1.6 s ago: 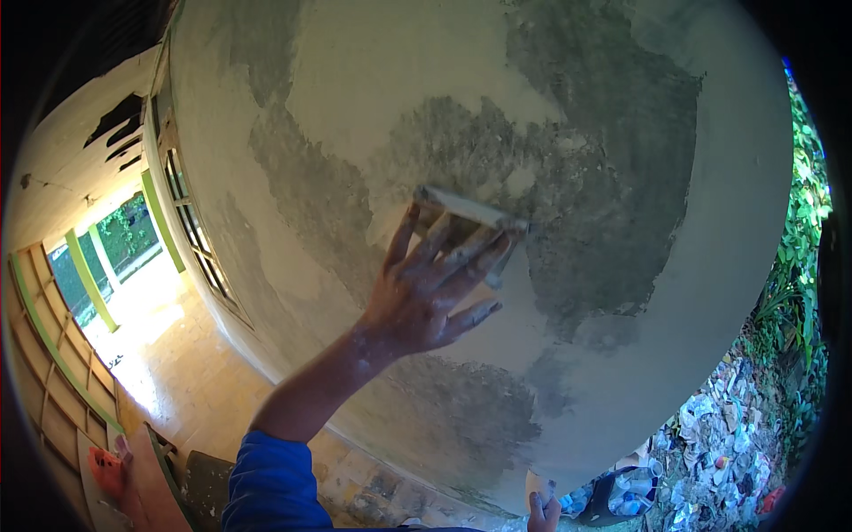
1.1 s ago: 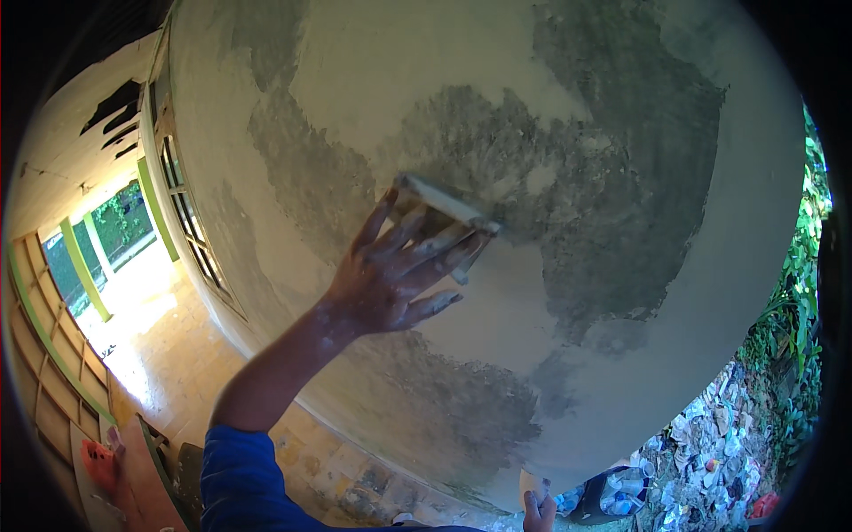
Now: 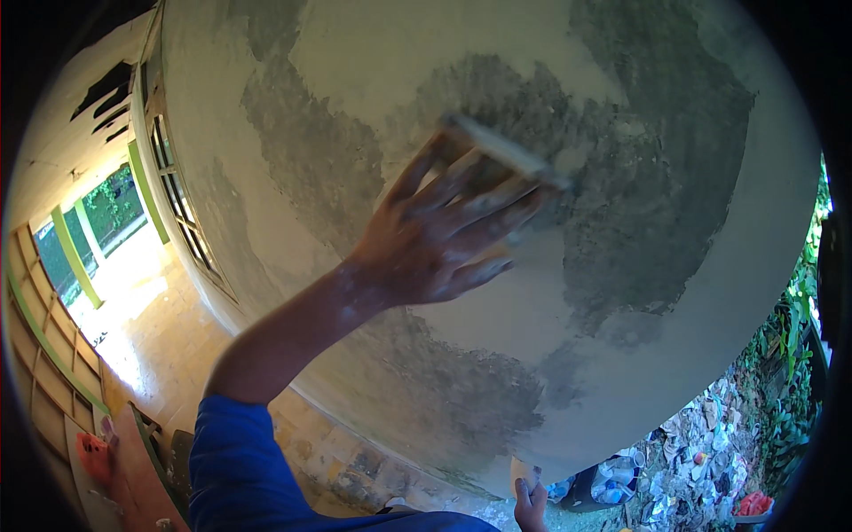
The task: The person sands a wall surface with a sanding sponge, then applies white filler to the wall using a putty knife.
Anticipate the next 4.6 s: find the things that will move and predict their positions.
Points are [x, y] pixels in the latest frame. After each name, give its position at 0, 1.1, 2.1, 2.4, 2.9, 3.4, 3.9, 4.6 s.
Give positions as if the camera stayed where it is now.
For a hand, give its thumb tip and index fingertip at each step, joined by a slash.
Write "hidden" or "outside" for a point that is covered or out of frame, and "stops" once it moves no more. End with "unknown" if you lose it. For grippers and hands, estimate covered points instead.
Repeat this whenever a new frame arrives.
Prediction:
wide flat filler scraper: [495, 173] [535, 136] [513, 142] [455, 196] [424, 205] [450, 206] [503, 226] [532, 132]
left hand: [507, 264]/[543, 201] [540, 240]/[580, 173] [516, 254]/[557, 178] [474, 291]/[505, 215] [445, 284]/[470, 224] [471, 292]/[497, 235] [543, 319]/[553, 236] [586, 247]/[585, 142]

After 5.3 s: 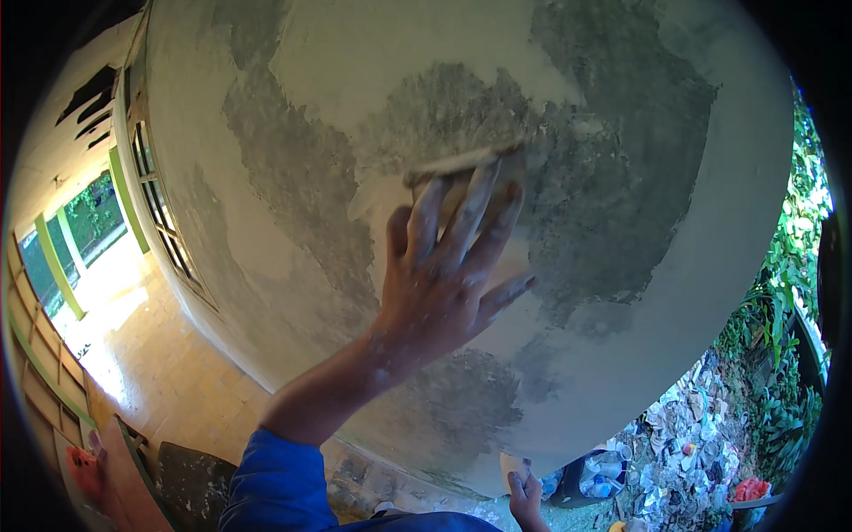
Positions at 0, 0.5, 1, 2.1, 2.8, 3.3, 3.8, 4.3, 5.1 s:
wide flat filler scraper: [466, 190] [471, 205] [488, 193] [500, 247] [459, 124] [425, 264] [416, 263] [416, 270] [394, 238]
small putty knife with handle: [515, 471] [516, 473] [514, 473] [524, 477] [529, 479] [527, 479] [527, 482] [532, 479] [531, 469]
left hand: [523, 278]/[515, 190] [520, 293]/[512, 209] [530, 286]/[534, 197] [537, 330]/[539, 246] [527, 222]/[505, 117] [483, 325]/[447, 253] [472, 320]/[433, 250] [472, 329]/[433, 259] [456, 297]/[407, 231]
right hand: [514, 476]/[512, 471] [516, 476]/[514, 470] [515, 476]/[513, 470] [519, 480]/[522, 470] [529, 482]/[527, 478] [526, 483]/[522, 479] [526, 486]/[525, 478] [532, 480]/[530, 476] [532, 474]/[530, 473]

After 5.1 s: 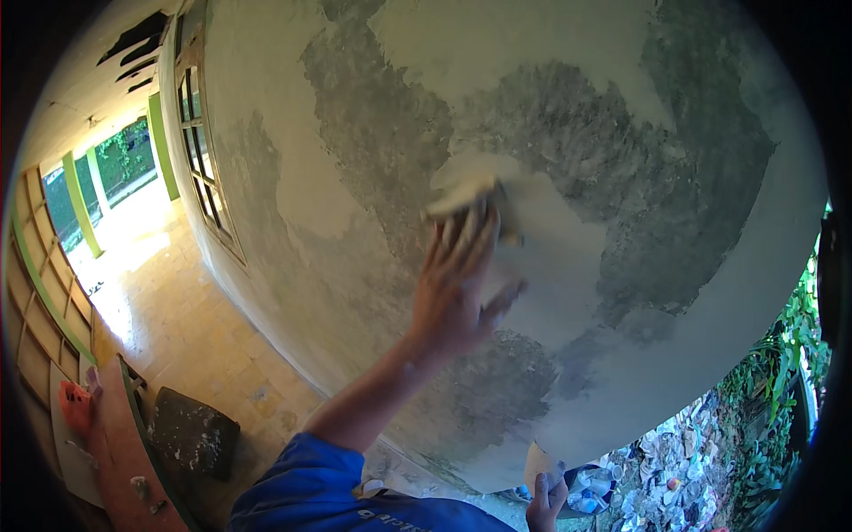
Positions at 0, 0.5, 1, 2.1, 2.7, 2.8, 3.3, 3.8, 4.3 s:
wide flat filler scraper: [475, 214] [492, 242] [495, 246] [485, 271] [485, 318] [484, 313] [484, 311] [488, 300] [479, 306]
left hand: [523, 282]/[490, 209] [537, 311]/[514, 238] [540, 319]/[517, 243] [522, 336]/[500, 265] [527, 372]/[503, 312] [522, 370]/[502, 310] [522, 370]/[499, 305] [520, 357]/[511, 299] [507, 360]/[500, 307]

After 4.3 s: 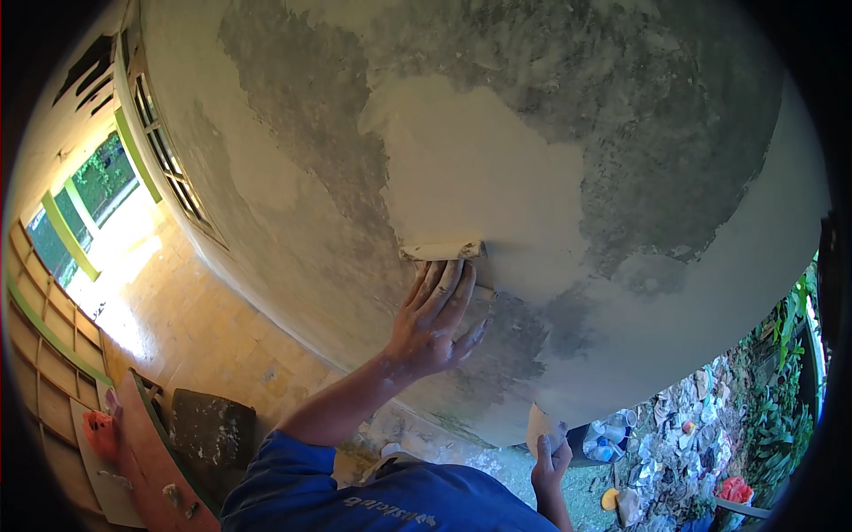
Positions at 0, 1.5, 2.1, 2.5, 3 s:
wide flat filler scraper: [446, 262] [469, 286] [447, 260] [455, 281] [468, 285]
left hand: [487, 321]/[470, 261] [509, 335]/[493, 280] [491, 315]/[469, 253] [503, 333]/[479, 269] [512, 348]/[495, 283]

